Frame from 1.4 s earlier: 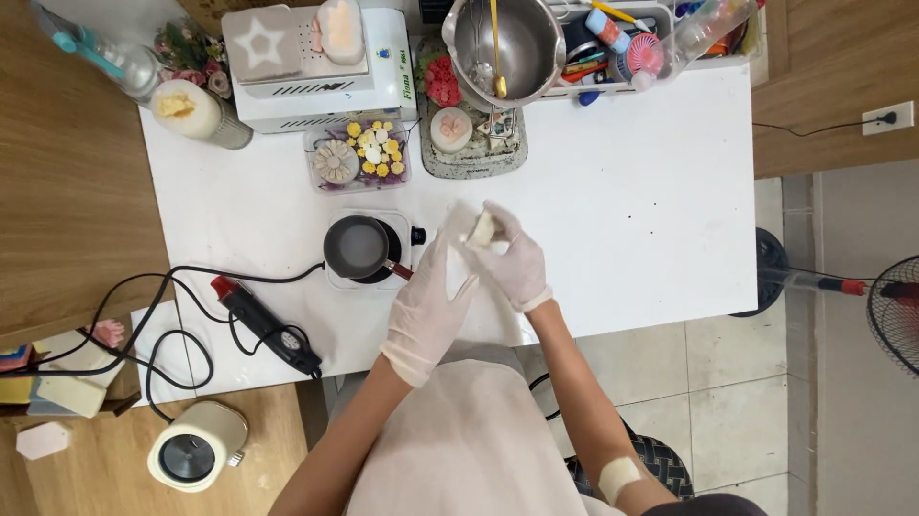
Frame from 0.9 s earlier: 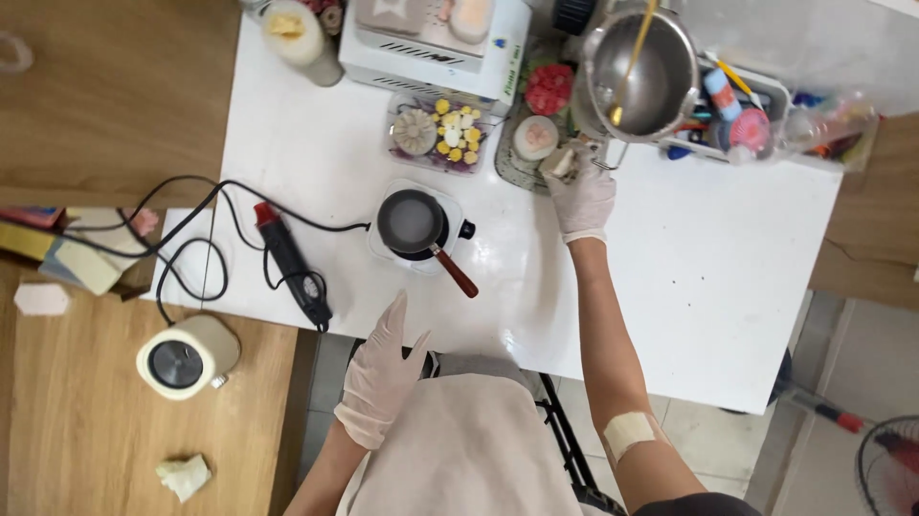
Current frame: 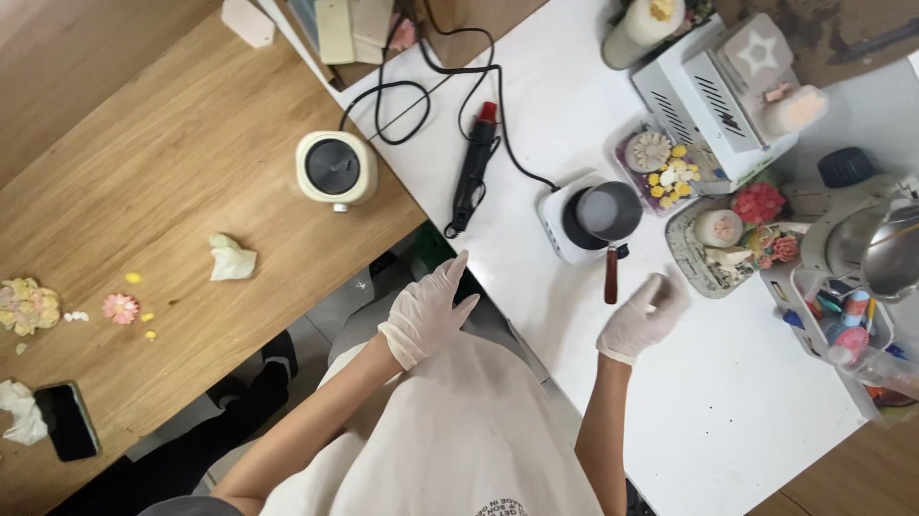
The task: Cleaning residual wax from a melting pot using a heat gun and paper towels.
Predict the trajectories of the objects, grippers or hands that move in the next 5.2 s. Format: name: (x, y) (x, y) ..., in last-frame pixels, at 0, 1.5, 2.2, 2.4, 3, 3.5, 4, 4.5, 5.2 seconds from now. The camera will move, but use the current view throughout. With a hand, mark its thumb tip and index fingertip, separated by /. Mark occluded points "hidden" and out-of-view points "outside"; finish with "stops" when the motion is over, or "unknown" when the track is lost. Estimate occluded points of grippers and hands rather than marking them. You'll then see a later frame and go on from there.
white paper towel: hidden outside outside (455, 90) (386, 137) (397, 168) (416, 171) (435, 198) (417, 249)
left hand: (474, 300)/(460, 253) (317, 284)/(297, 273) (281, 289)/(262, 271) (321, 265)/(274, 224) (367, 194)/(282, 141) (353, 180)/(293, 143) (359, 192)/(278, 154) (401, 237)/(417, 240) (388, 258)/(416, 261)
right hand: (648, 277)/(665, 268) (400, 157)/(399, 121) outside (371, 13)/(341, 15) (363, 146)/(362, 127) (371, 199)/(362, 169) (410, 170)/(395, 156) (437, 212)/(432, 191) (434, 279)/(405, 254)

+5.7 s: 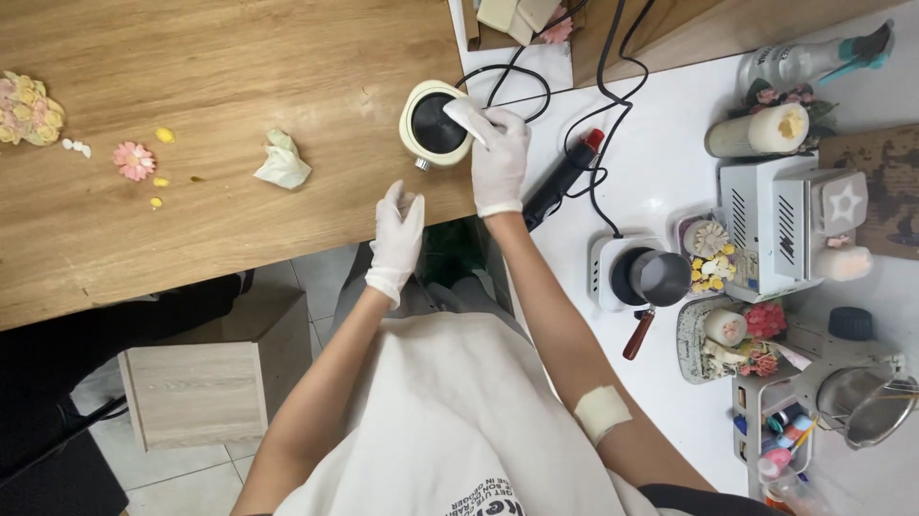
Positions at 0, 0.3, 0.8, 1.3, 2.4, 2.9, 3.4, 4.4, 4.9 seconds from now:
white paper towel: (465, 116) (433, 96) (420, 127) (428, 142) (422, 113) (415, 118) (435, 131) (504, 228) (484, 226)
left hand: (421, 201)/(402, 184) (409, 152)/(376, 114) (412, 145)/(399, 108) (407, 140)/(393, 101) (409, 133)/(397, 98) (406, 131)/(393, 97) (405, 126)/(395, 97) (415, 158)/(433, 174) (464, 217)/(476, 233)
right hand: (477, 136)/(470, 118) (429, 119)/(425, 109) (422, 126)/(427, 120) (433, 135)/(437, 134) (429, 117)/(426, 113) (427, 123)/(426, 120) (449, 124)/(448, 124) (508, 224)/(503, 216) (498, 225)/(494, 220)

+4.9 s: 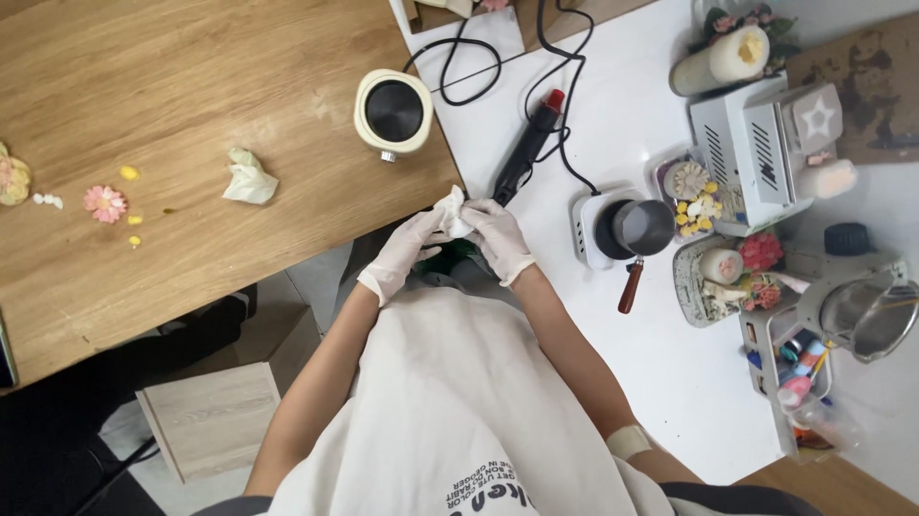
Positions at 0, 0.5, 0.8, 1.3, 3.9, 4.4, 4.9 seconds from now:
white paper towel: (452, 212) (454, 236) (451, 247) (448, 216) (481, 238) (386, 241) (288, 262)
black heat gun with red nozzle: (528, 148) (528, 148) (528, 148) (528, 148) (528, 148) (528, 148) (509, 136)
left hand: (429, 207)/(446, 220) (436, 230)/(448, 236) (436, 245)/(434, 245) (337, 318)/(352, 304) unknown
right hand: (466, 209)/(462, 205) (469, 232)/(458, 225) (470, 242)/(465, 221) (464, 204)/(455, 204) (502, 232)/(491, 229) (414, 223)/(405, 214) (484, 161)/(512, 165)

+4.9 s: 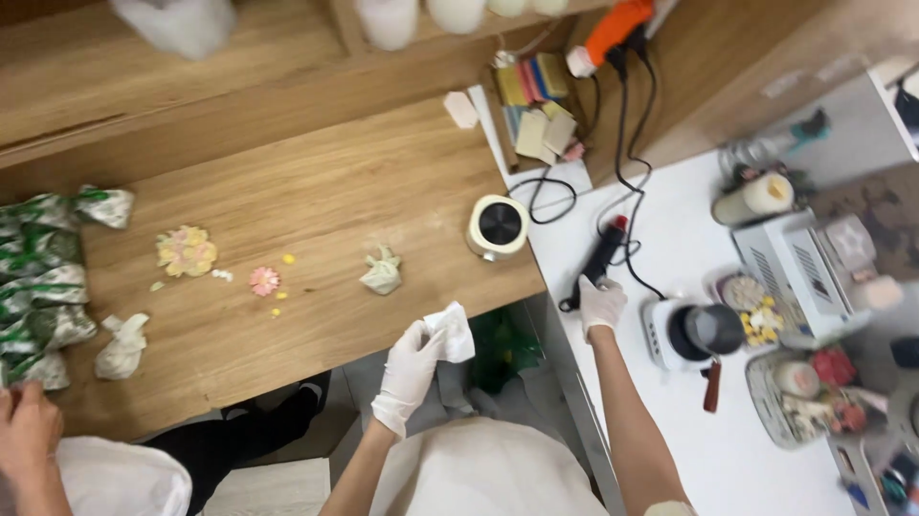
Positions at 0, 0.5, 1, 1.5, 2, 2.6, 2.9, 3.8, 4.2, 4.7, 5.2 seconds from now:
white paper towel: (451, 333) (422, 345) (458, 332) (462, 331) (457, 327) (455, 331) (448, 332) (444, 334) (446, 337) (437, 343) (411, 350)
black heat gun with red nozzle: (597, 261) (591, 274) (570, 327) (547, 331) (526, 319) (529, 318) (528, 321) (544, 309) (529, 309) stops
left hand: (443, 331)/(445, 336) (414, 345)/(412, 361) (451, 329)/(446, 343) (460, 328)/(461, 334) (448, 328)/(450, 336) (450, 329)/(452, 335) (442, 329)/(444, 335) (439, 332)/(435, 348) (440, 335)/(439, 347) (429, 341)/(432, 344) (402, 349)/(407, 351)
right hand: (581, 276)/(602, 282) (582, 284)/(583, 290) (576, 342)/(572, 327) (553, 349)/(559, 308) (536, 355)/(536, 305) (532, 335)/(542, 311) (531, 325)/(533, 311) (540, 319)/(544, 310) (533, 316)/(540, 303) (528, 313)/(539, 298) (524, 316)/(533, 304)

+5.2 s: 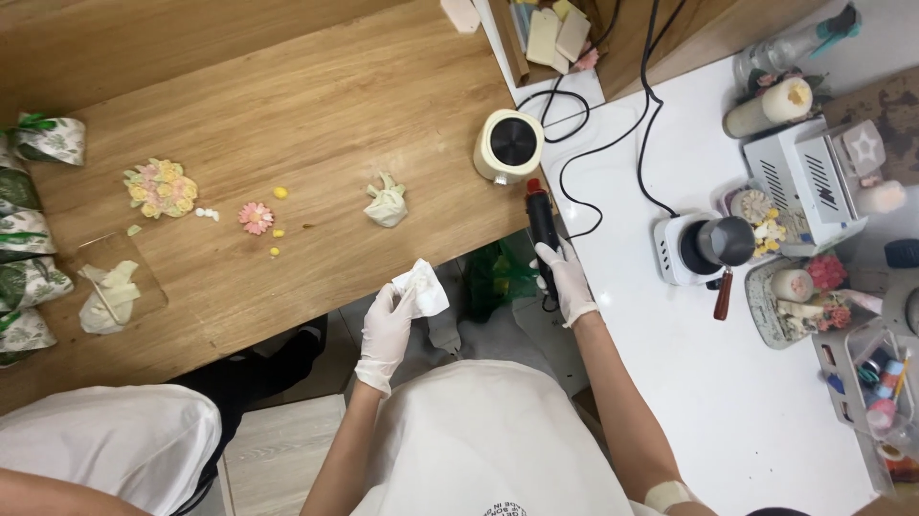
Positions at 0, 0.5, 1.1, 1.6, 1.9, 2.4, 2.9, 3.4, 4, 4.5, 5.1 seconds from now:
white paper towel: (422, 288) (377, 283) (384, 285) (394, 260) (420, 252) (475, 249) (484, 248) (491, 226) stops
black heat gun with red nozzle: (544, 238) (530, 247) (535, 256) (540, 239) (549, 234) (543, 226) stops
left hand: (413, 288)/(417, 290) (366, 285)/(373, 279) (373, 273)/(373, 282) (390, 259)/(394, 261) (413, 255)/(410, 259) (469, 253)/(468, 251) (478, 254)/(448, 223) (478, 230)/(482, 224) (477, 238)/(476, 224) (482, 237)/(481, 225) (482, 239)/(483, 229)
right hand: (536, 246)/(543, 232) (522, 251)/(524, 243) (530, 256)/(534, 252) (532, 244)/(540, 236) (543, 241)/(553, 225) stops

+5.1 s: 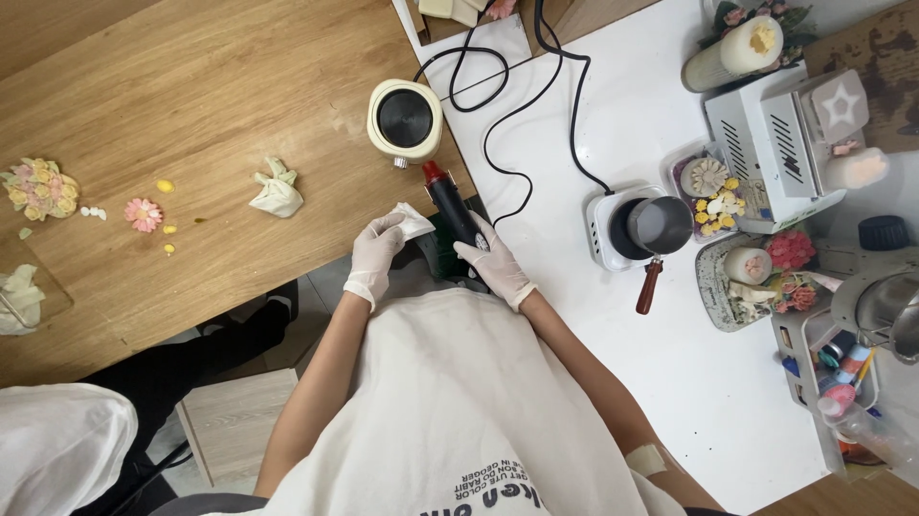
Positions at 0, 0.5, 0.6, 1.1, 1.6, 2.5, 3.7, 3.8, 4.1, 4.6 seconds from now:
white paper towel: (411, 221) (413, 215) (417, 202) (426, 168) (427, 166) (380, 228) (381, 205) (372, 190) (366, 145) (347, 161)
black heat gun with red nozzle: (455, 215) (459, 214) (470, 212) (479, 212) (478, 213) (455, 213) (462, 204) (460, 211) (466, 202) (458, 201)
left hand: (399, 231)/(402, 217) (403, 223)/(402, 210) (409, 211)/(402, 199) (413, 169)/(419, 164) (411, 166)/(419, 160) (373, 231)/(374, 224) (375, 214)/(374, 202) (371, 203)/(366, 187) (363, 158)/(352, 136) (337, 176)/(324, 142)
right hand: (457, 247)/(466, 212) (460, 247)/(470, 213) (467, 242)/(478, 210) (479, 241)/(487, 211) (477, 242)/(486, 212) (461, 248)/(471, 213) (474, 236)/(480, 199) (469, 241)/(474, 200) (474, 238)/(479, 204) (467, 194)/(450, 187)

